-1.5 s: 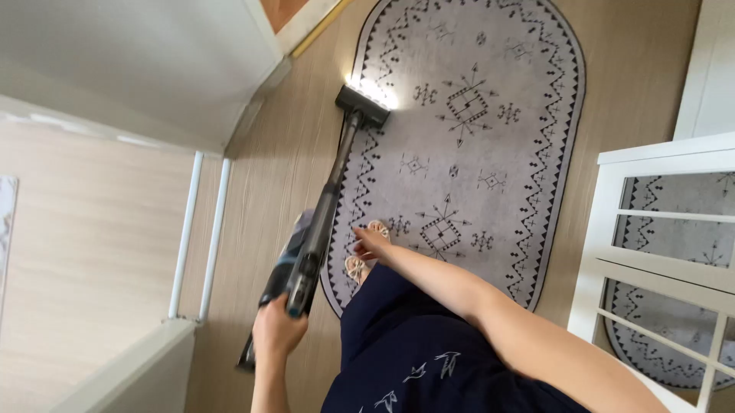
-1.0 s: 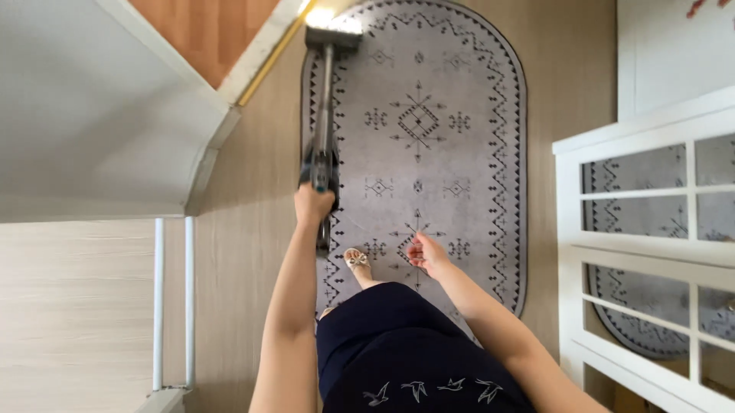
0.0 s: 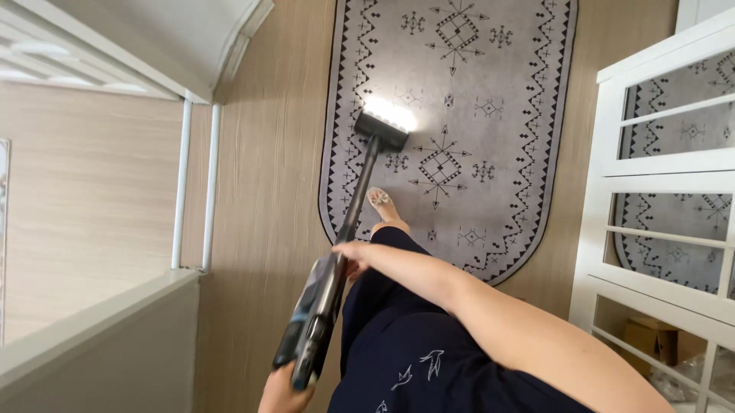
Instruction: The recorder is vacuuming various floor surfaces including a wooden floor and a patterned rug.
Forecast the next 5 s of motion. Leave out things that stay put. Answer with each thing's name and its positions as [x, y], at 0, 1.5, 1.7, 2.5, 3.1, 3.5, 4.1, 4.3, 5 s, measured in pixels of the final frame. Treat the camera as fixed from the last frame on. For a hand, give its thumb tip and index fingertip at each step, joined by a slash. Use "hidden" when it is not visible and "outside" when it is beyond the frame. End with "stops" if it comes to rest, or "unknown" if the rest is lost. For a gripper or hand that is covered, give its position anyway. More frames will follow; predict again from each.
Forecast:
cordless stick vacuum cleaner: [335, 264] outside [458, 32] [384, 216] [484, 81] outside [556, 24] [530, 100] [510, 167]
left hand: [311, 383]/[305, 369] [476, 10]/[467, 10] [453, 90]/[446, 91] [357, 307]/[350, 301] [469, 135]/[451, 136] [528, 11]/[516, 17] [550, 78]/[537, 78] [519, 163]/[507, 158] [513, 239]/[503, 231]
right hand: [331, 249]/[335, 267] [549, 168]/[540, 176] [515, 162]/[510, 173] [383, 200]/[373, 224] [479, 112]/[469, 128] [596, 84]/[579, 95] [577, 105]/[562, 116] [525, 122]/[515, 134] [495, 163]/[489, 179]

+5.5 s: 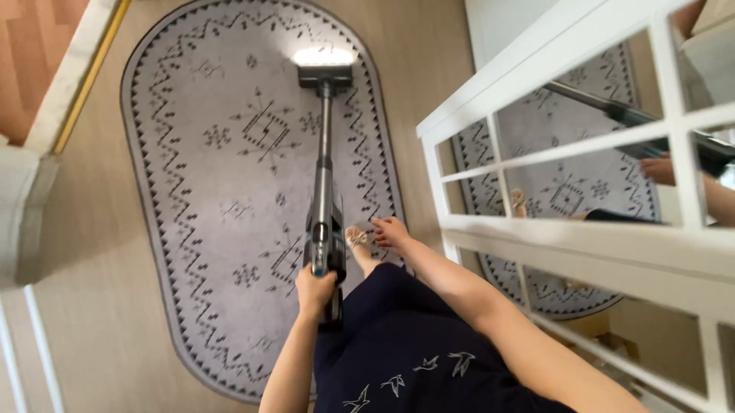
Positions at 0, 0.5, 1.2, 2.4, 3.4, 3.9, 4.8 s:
cordless stick vacuum cleaner: [323, 206] [323, 138] [327, 367] [367, 171] outside outside outside
left hand: [332, 272]/[322, 269] [339, 189]/[333, 189] outside [364, 236]/[357, 234] [318, 10]/[310, 9] outside outside
right hand: [373, 219]/[377, 223] [400, 225]/[402, 231] [316, 318]/[327, 326] [385, 186]/[387, 194] [356, 20]/[353, 37] outside outside

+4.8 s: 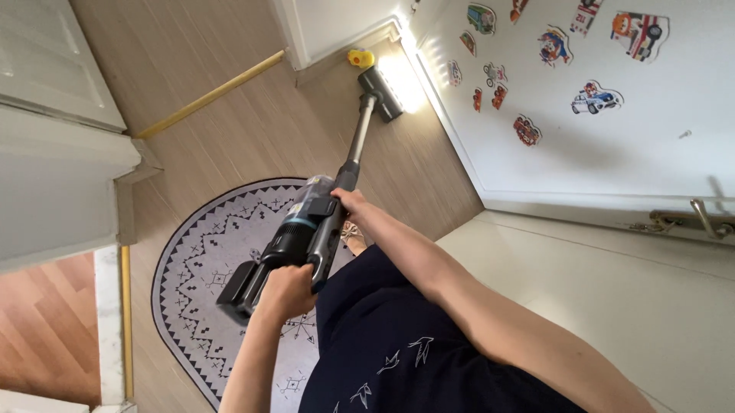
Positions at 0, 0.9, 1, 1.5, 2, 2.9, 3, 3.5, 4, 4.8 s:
cordless stick vacuum cleaner: [325, 213] [374, 293] [377, 307] [348, 361] [322, 397] [294, 354] [295, 340] [296, 255] [273, 264] [313, 374]
left hand: [318, 289]/[306, 281] [350, 374]/[345, 364] [353, 390]/[348, 378] outside outside outside outside [327, 297]/[324, 300] [297, 297]/[293, 299] outside
right hand: [331, 190]/[334, 193] [379, 263]/[388, 265] [382, 276]/[393, 275] [356, 322]/[361, 319] [318, 362]/[344, 343] [285, 329]/[301, 307] [284, 313]/[295, 299] [368, 238]/[381, 228] [361, 269]/[364, 269] [305, 361]/[316, 366]

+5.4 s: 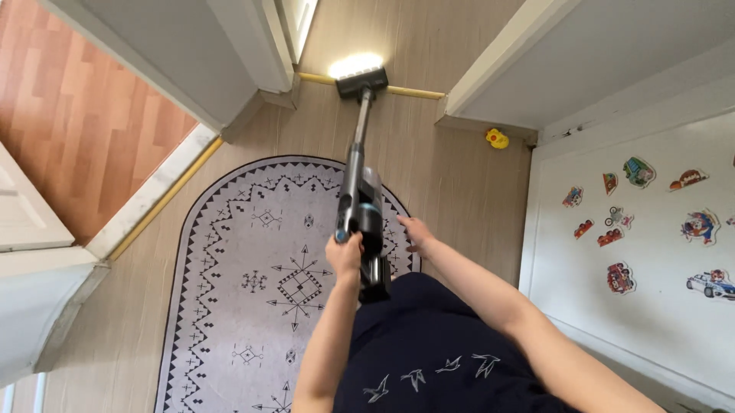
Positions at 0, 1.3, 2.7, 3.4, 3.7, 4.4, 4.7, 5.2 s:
cordless stick vacuum cleaner: [356, 193] [285, 279] [245, 285] [214, 262] [220, 237] [212, 234] [256, 180] [299, 72]
left hand: [358, 232]/[354, 235] [285, 339]/[279, 338] [238, 367]/[234, 367] [214, 331]/[204, 329] [210, 303]/[204, 304] [178, 298]/[174, 287] [240, 236]/[234, 229] [301, 119]/[292, 123]
right hand: [398, 216]/[400, 219] [278, 275]/[297, 265] [248, 264]/[255, 265] [227, 235]/[230, 240] [234, 217]/[238, 222] [226, 214]/[234, 219] [260, 172]/[266, 171] [353, 115]/[360, 122]

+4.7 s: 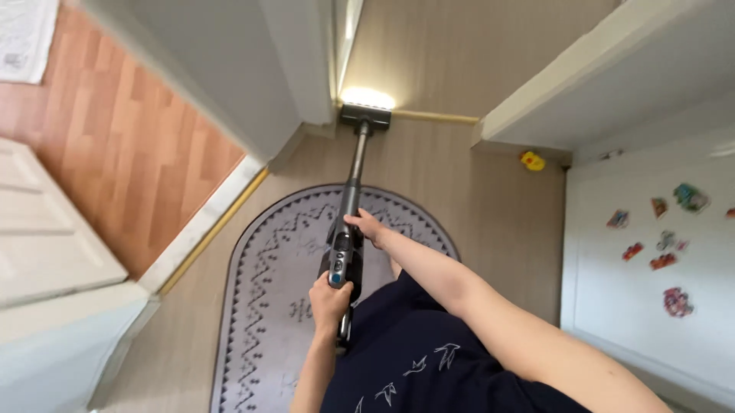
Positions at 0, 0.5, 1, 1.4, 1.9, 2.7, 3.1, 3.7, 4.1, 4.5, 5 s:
cordless stick vacuum cleaner: [347, 224] [388, 123] [386, 24] outside outside [408, 19] [387, 73] outside outside outside [371, 50]
left hand: [348, 282]/[338, 274] [394, 168]/[382, 170] [392, 58]/[378, 68] outside/[391, 3] outside [414, 60]/[401, 65] [402, 104]/[389, 110] outside outside outside [365, 86]/[356, 92]
right hand: [343, 214]/[344, 211] [425, 156]/[427, 161] [441, 92]/[449, 96] [467, 66]/[472, 74] [515, 5]/[520, 9] [415, 47]/[420, 45] [378, 86]/[373, 84] outside outside [465, 15]/[470, 16] [368, 36]/[371, 68]

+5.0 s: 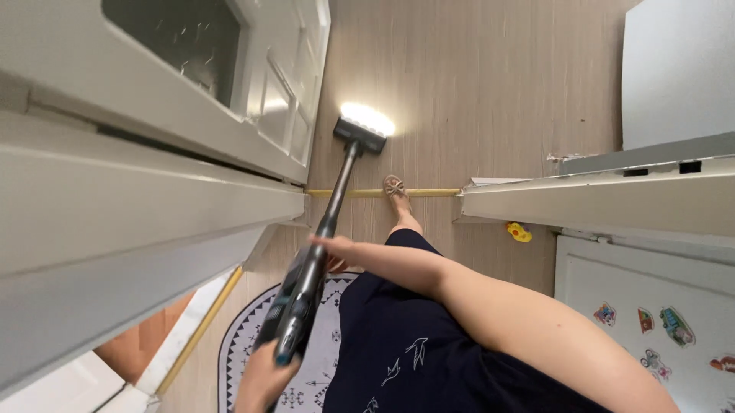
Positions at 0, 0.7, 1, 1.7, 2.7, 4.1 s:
cordless stick vacuum cleaner: [310, 266] [356, 180] [409, 74] [425, 66] [324, 269] [487, 38]
left hand: [295, 361]/[288, 357] [347, 245]/[336, 242] [405, 121]/[394, 120] [416, 120]/[409, 119] [288, 362]/[289, 348] [470, 86]/[463, 87]
right hand: [307, 239]/[318, 257] [364, 170]/[365, 178] [453, 120]/[449, 129] [434, 142]/[430, 152] [331, 241]/[328, 249] [478, 152]/[471, 160]

